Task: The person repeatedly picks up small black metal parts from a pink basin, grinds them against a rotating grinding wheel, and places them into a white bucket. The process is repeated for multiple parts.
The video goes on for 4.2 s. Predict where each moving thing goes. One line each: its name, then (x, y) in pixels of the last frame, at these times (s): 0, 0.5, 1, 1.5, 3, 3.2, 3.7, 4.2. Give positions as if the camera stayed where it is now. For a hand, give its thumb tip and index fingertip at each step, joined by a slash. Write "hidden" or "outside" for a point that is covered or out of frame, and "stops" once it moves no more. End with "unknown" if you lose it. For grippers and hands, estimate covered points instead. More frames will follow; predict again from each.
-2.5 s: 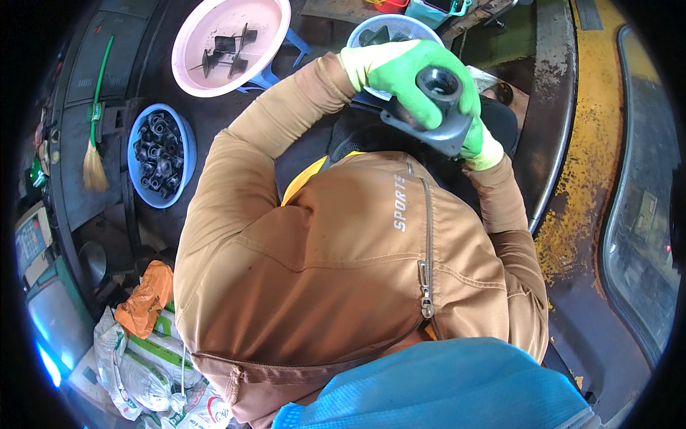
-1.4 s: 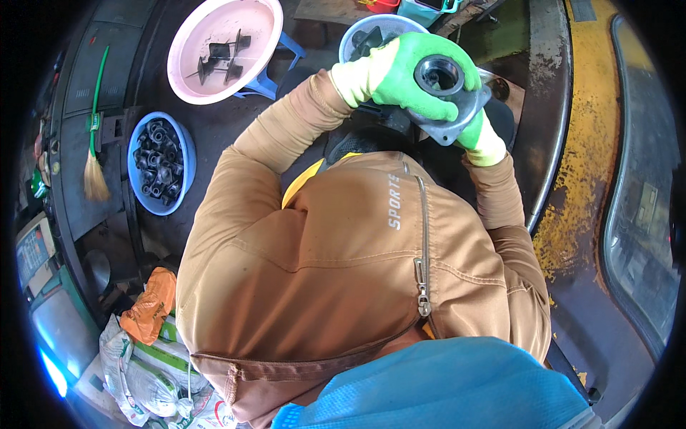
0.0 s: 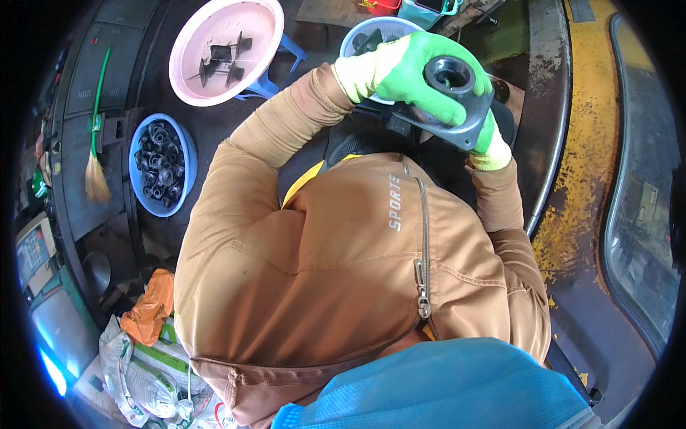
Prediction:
black plastic horn with square flange: (447, 99) (466, 60) (459, 79) (435, 124) (157, 198) (159, 187) hidden hidden
small trimming knife: hidden hidden hidden hidden (434, 72) (429, 76) (463, 61) (462, 81)
left hand: (456, 121)/(476, 92) (460, 85)/(469, 32) (469, 97)/(479, 62) (421, 141)/(458, 123) (183, 182)/(179, 187) (183, 157)/(182, 154) (276, 60)/(283, 57) (391, 87)/(396, 70)
right hand: (418, 124)/(428, 77) (435, 77)/(443, 52) (416, 83)/(441, 45) (403, 125)/(395, 82) (427, 76)/(426, 79) (426, 79)/(426, 83) (462, 63)/(453, 60) (464, 61)/(454, 59)

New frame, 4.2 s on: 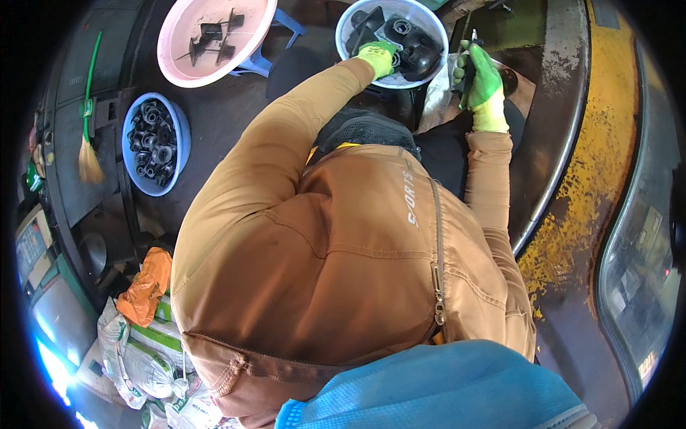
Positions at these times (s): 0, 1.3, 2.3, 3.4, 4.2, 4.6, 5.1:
black plastic horn with square flange: (392, 56) (447, 63) (464, 64) (475, 61) (435, 93) (476, 49) (462, 64)
left hand: (391, 68)/(398, 50) (465, 82)/(445, 36) (489, 90)/(468, 33) (455, 79)/(492, 27) (435, 119)/(469, 96) (459, 64)/(486, 6) (471, 86)/(490, 47)
right hand: (473, 48)/(462, 45) (423, 59)/(437, 35) (425, 65)/(440, 39) (419, 65)/(442, 25) (407, 110)/(414, 66) (427, 56)/(447, 23) (413, 73)/(431, 28)

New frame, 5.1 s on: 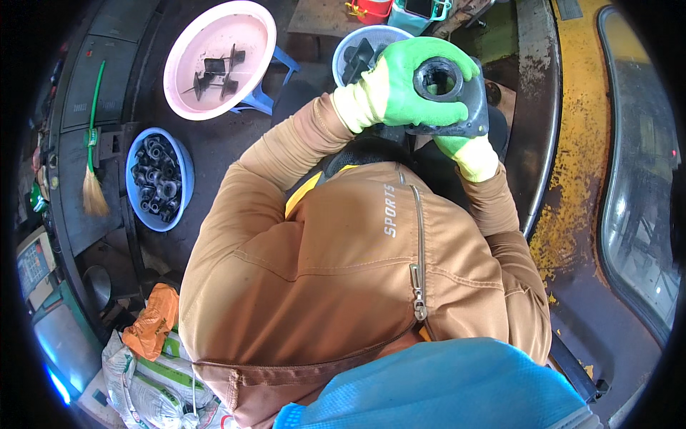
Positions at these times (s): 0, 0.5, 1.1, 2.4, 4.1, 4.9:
black plastic horn with square flange: (447, 93) (416, 127) (394, 21) (418, 89) hidden (263, 84)
yellow sliding machine door with window: (620, 193) (620, 193) (626, 181) (634, 88) hidden (634, 77)
black molded horn piece with sprue: hidden hidden hidden hidden (350, 52) (235, 72)
left hand: (456, 110)/(468, 75) (407, 138)/(447, 125) (413, 37)/(417, 27) (413, 59)/(430, 58) (327, 71)/(336, 64) (242, 69)/(254, 68)
right hand: (407, 105)/(419, 64) (409, 117)/(388, 107) (562, 178)/(569, 168) (651, 274)/(654, 282) unknown

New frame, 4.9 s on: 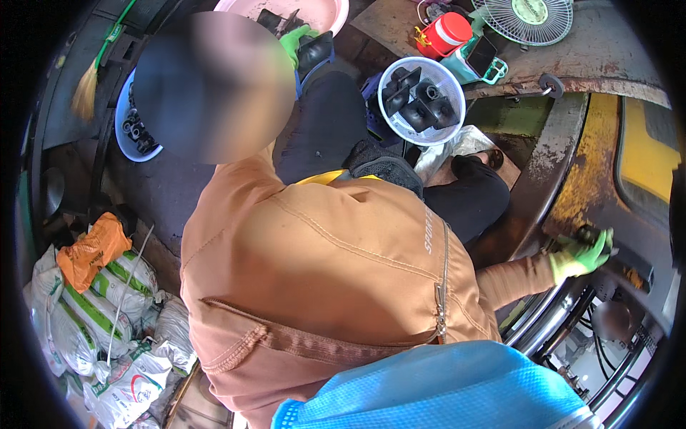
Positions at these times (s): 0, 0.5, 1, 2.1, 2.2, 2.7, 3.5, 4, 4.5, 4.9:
black plastic horn with square flange: (314, 51) (392, 102) (380, 110) (373, 109) (374, 109) (377, 106) (375, 106) (379, 107) (325, 44) (242, 131)
small trimming knife: hidden (604, 274) (568, 317) (555, 339) (555, 339) (558, 335) (559, 334) (558, 332) (535, 168) (493, 125)
yellow sliding machine door with window: (630, 182) (621, 240) (607, 277) (616, 289) stops
left hand: (305, 27)/(314, 33) (387, 85)/(401, 91) (391, 123)/(395, 121) (378, 121)/(389, 116) (378, 121)/(389, 115) (385, 120)/(389, 115) (386, 120)/(386, 116) (392, 118)/(393, 117) (304, 34)/(318, 29) (244, 132)/(242, 128)
right hand: (604, 235)/(609, 238) (627, 286)/(632, 266) (578, 339)/(583, 325) (561, 362)/(566, 355) (562, 361)/(566, 354) (562, 360)/(569, 351) (563, 358)/(571, 349) (562, 353)/(568, 344) (550, 162)/(544, 152) (503, 115)/(496, 110)

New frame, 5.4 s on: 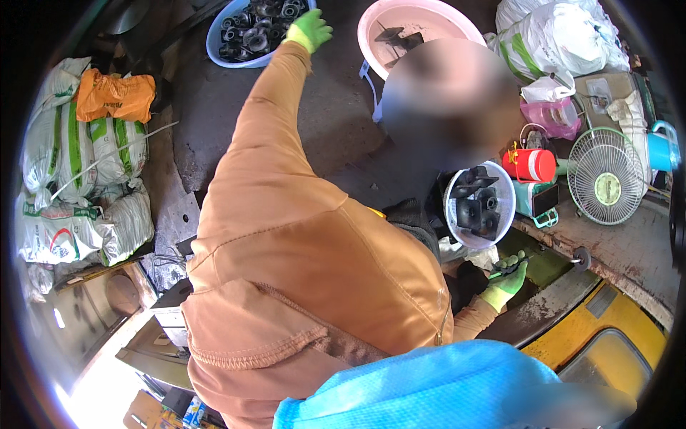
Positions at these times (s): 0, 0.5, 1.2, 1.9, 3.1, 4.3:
black plastic horn with square flange: hidden hidden (496, 233) (511, 247) (496, 272) (493, 270)
left hand: (320, 18)/(321, 12) (476, 158)/(477, 168) (489, 227)/(499, 230) (507, 260)/(528, 244) (480, 275)/(497, 288) (486, 281)/(503, 281)
right hand: (527, 263)/(522, 253) (525, 277)/(521, 266) (510, 253)/(502, 248) (493, 249)/(490, 240) (464, 259)/(486, 241) (467, 262)/(490, 246)

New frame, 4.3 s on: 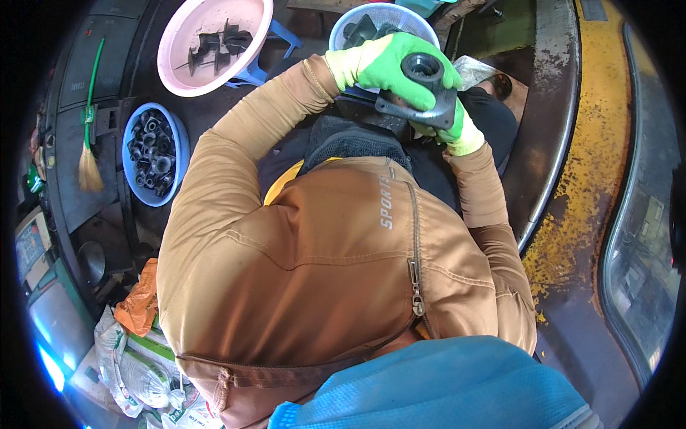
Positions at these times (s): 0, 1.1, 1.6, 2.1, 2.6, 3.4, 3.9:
black plastic horn with square flange: (419, 89) (433, 76) (414, 102) (449, 59) (438, 75) (444, 66) (428, 92)
left hand: (424, 107)/(449, 85) (436, 90)/(452, 64) (404, 117)/(448, 105) (460, 76)/(449, 34) (444, 94)/(459, 59) (455, 82)/(456, 45) (438, 111)/(458, 82)
right hand: (401, 110)/(404, 71) (401, 91)/(410, 56) (392, 116)/(394, 70) (426, 65)/(442, 41) (407, 95)/(420, 53) (414, 67)/(432, 44) (394, 123)/(407, 69)

